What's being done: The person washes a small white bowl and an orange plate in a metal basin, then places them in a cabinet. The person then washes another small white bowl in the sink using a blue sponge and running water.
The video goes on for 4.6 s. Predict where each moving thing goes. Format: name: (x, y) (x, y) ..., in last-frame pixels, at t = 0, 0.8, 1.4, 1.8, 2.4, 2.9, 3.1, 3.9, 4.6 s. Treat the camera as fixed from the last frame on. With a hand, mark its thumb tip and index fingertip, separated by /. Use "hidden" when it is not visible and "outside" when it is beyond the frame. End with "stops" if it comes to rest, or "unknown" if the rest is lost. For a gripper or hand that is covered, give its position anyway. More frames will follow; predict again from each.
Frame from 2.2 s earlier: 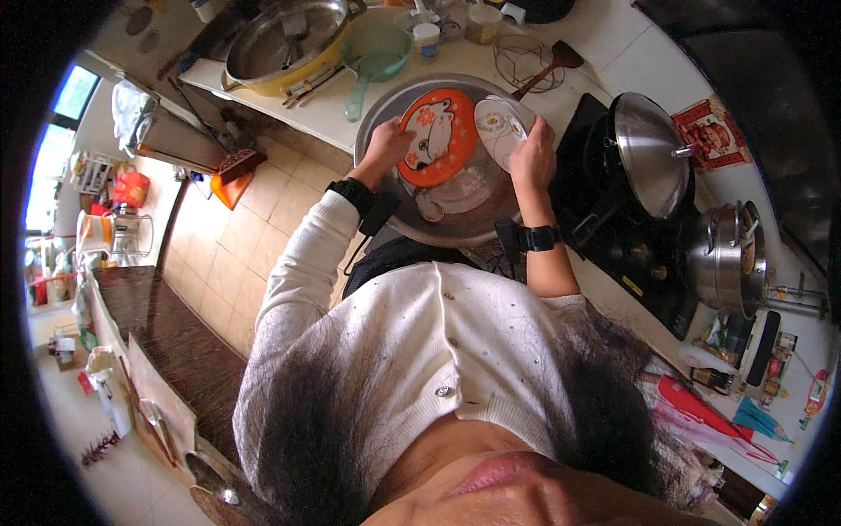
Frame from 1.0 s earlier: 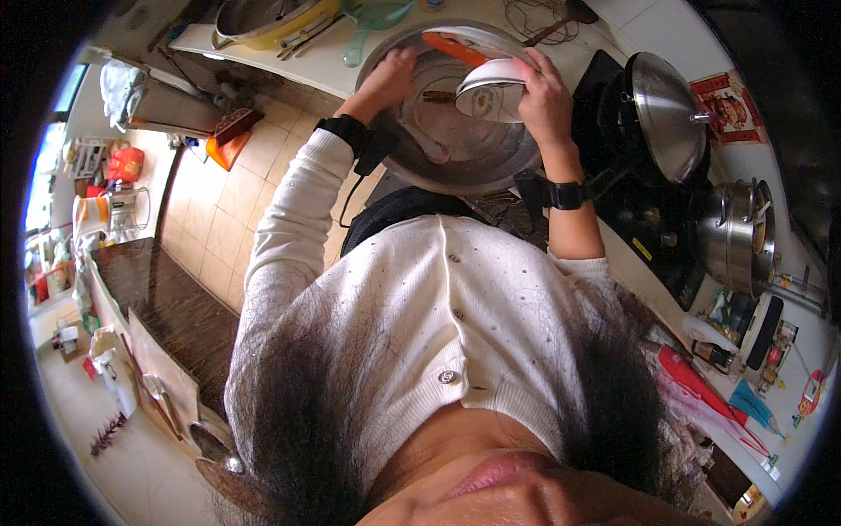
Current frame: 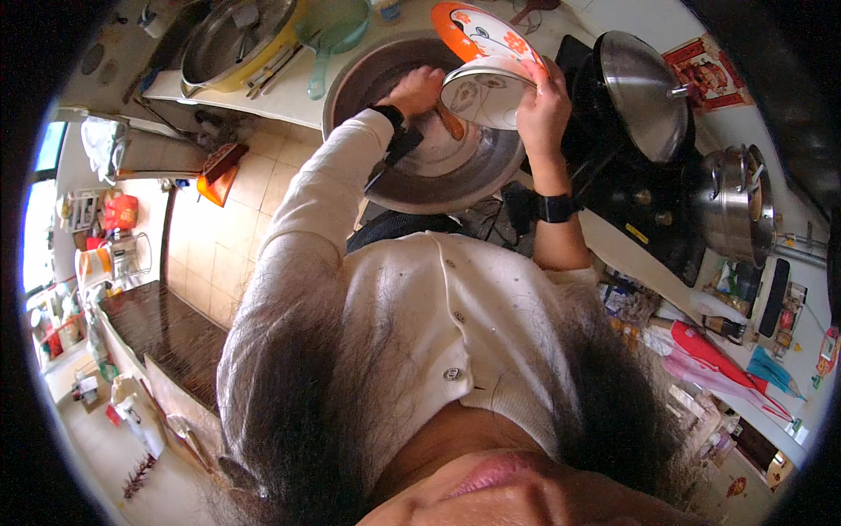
orange cat plate: (486, 39) (449, 43) (404, 57) (353, 112) (267, 283) (248, 370) (246, 413) (310, 506) (334, 516)
stack of small white bowls: (486, 92) (458, 93) (424, 109) (390, 161) (330, 295) (302, 361) (286, 400) (325, 482) (345, 490)
wooden and white spoons: (445, 116) (373, 110) (310, 197) (257, 370) (368, 462) (440, 488) (454, 491) outside outside
left hand: (445, 91)/(441, 80) (395, 97)/(395, 87) (356, 121)/(346, 103) (287, 251)/(272, 240) (359, 417)/(357, 420) (431, 471)/(432, 472) (446, 474)/(447, 475) (394, 517)/(394, 518) (362, 522)/(360, 525)
right hand: (532, 82)/(527, 59) (507, 88)/(496, 62) (465, 96)/(460, 77) (423, 139)/(412, 118) (338, 286)/(313, 262) (283, 357)/(264, 345) (266, 398)/(250, 392) (299, 475)/(293, 485) (321, 494)/(318, 496)

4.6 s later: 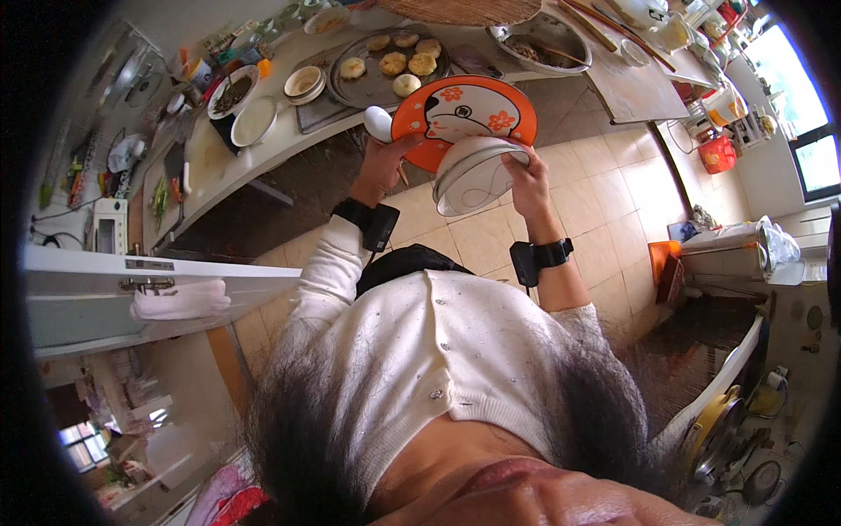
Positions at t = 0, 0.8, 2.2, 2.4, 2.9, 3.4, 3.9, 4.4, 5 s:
orange cat plate: (463, 121) (491, 138) (449, 144) (443, 143) (429, 143) (385, 151) (322, 222) (307, 265) (390, 321)
stack of small white bowls: (476, 176) (508, 166) (457, 176) (446, 175) (427, 173) (403, 169) (339, 220) (309, 247) (324, 221)
wooden and white spoons: (381, 129) (431, 128) (327, 153) (289, 192) (286, 186) (258, 254) (307, 275) (302, 317) (415, 358)
cabinet door: (309, 184) (309, 184) (309, 184) (309, 184) (322, 177) (303, 233) (305, 260) stops
left hand: (419, 136)/(413, 123) (455, 137)/(458, 126) (348, 143)/(353, 138) (287, 174)/(288, 171) (287, 169)/(290, 166) (266, 239)/(267, 238) (318, 258)/(313, 255) (312, 295)/(310, 294) (403, 337)/(408, 343)
right hand: (503, 153)/(501, 142) (541, 162)/(536, 139) (496, 151)/(479, 139) (490, 152)/(472, 138) (473, 153)/(456, 141) (431, 144)/(412, 139) (347, 199)/(337, 198) (314, 234)/(307, 234) (325, 213)/(321, 212)

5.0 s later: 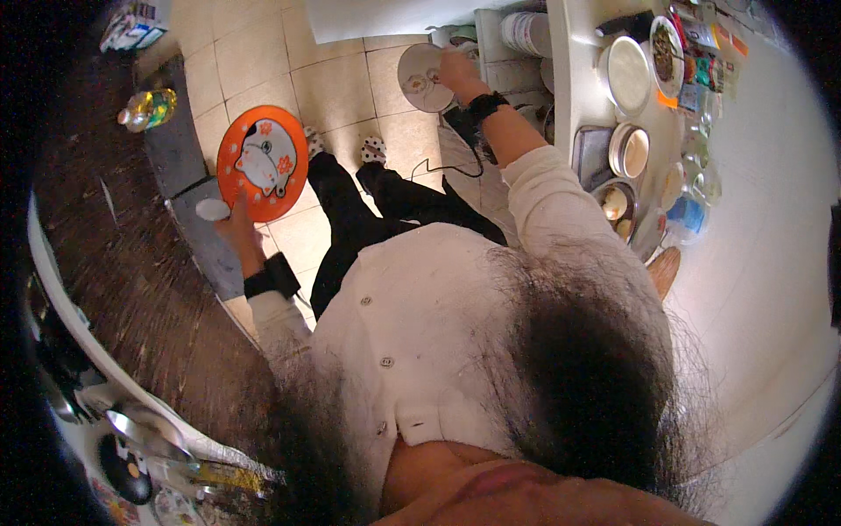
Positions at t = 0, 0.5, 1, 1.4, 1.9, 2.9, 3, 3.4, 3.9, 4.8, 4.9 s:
orange cat plate: (263, 163) (254, 212) (246, 199) (258, 187) (259, 185) (259, 184) (259, 184) (275, 158) (317, 133) (412, 70) (426, 70)
stack of small white bowls: (427, 76) (507, 72) (535, 81) (533, 80) (524, 76) stops
wooden and white spoons: (215, 210) (223, 267) (210, 257) (219, 242) (220, 241) (219, 241) (218, 241) (234, 206) (275, 158) (249, 42) outside
left hand: (241, 191)/(235, 192) (242, 242)/(231, 241) (235, 234)/(229, 238) (241, 219)/(231, 221) (242, 219)/(235, 216) (245, 218)/(233, 223) (246, 219)/(234, 221) (258, 188)/(249, 182) (287, 151)/(284, 130) (271, 39)/(262, 20) outside
right hand: (438, 65)/(442, 58) (509, 68)/(523, 60) (542, 77)/(556, 72) (548, 75)/(553, 68) (539, 70)/(546, 62) (532, 72)/(551, 76) (533, 74)/(554, 79) (435, 63)/(453, 47) (349, 128)/(339, 113) (443, 87)/(440, 90) (453, 95)/(452, 99)

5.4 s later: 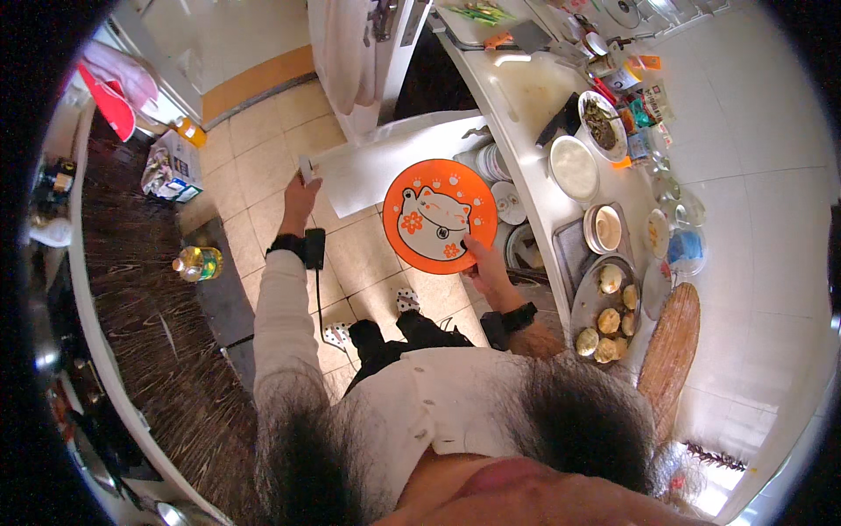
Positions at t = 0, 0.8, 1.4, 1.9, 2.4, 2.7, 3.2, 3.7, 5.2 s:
orange cat plate: (439, 217) (461, 123) (515, 24) (513, 20) (509, 25) (509, 25) hidden hidden hidden
wooden and white spoons: (306, 171) (261, 289) (226, 363) (240, 353) (228, 393) (258, 456) (288, 513) (252, 499) outside
cabinet door: (381, 160) (441, 190) (441, 190) (441, 190) hidden hidden hidden hidden hidden
left hand: (320, 179)/(310, 168) (285, 301)/(283, 291) (235, 355)/(234, 350) (252, 343)/(249, 337) (236, 381)/(236, 374) (249, 449)/(247, 443) (279, 506)/(272, 502) outside outside
right hand: (467, 236)/(465, 239) (469, 154)/(462, 151) (493, 38)/(495, 37) (510, 23)/(499, 19) (314, 155)/(311, 158) (273, 411)/(262, 406) (294, 498)/(286, 499) (247, 492)/(243, 485) outside

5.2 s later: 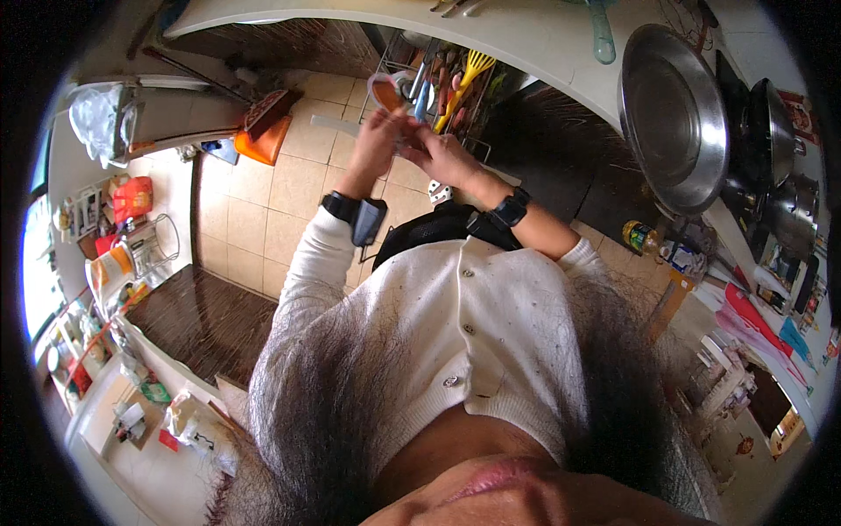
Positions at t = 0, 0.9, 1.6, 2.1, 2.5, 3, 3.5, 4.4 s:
pull-out utensil drawer: (427, 105) (424, 137) (431, 99) (450, 67) (460, 72) (457, 74) (449, 72) (449, 72)
left hand: (399, 107)/(407, 113) (397, 120)/(389, 121) (354, 96)/(353, 83) (432, 80)/(435, 51) (436, 57)/(445, 33) (431, 48)/(444, 32) (384, 80)/(395, 69) (335, 188)/(339, 172)
right hand: (410, 149)/(419, 138) (446, 227)/(454, 206) (471, 148)/(486, 136) (483, 110)/(492, 108) (517, 118)/(524, 115) (500, 91)/(503, 86) unknown

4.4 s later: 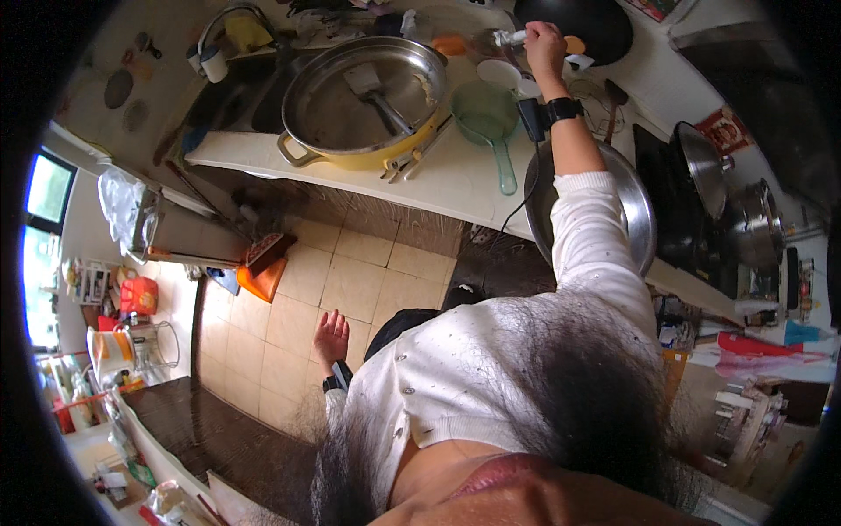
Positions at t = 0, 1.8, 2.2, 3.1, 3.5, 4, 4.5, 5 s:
chopper blade with white shaft: (507, 39) outside outside outside hidden hidden hidden hidden
left hand: (321, 324)/(325, 312) (597, 374)/(597, 376) (639, 397)/(640, 397) (623, 424)/(622, 427) (604, 415)/(602, 416) (539, 404)/(537, 399) (452, 426)/(457, 420) (435, 429)/(427, 419)
right hand: (530, 28)/(528, 25) outside outside outside outside outside (715, 441)/(714, 432) (629, 311)/(617, 305)

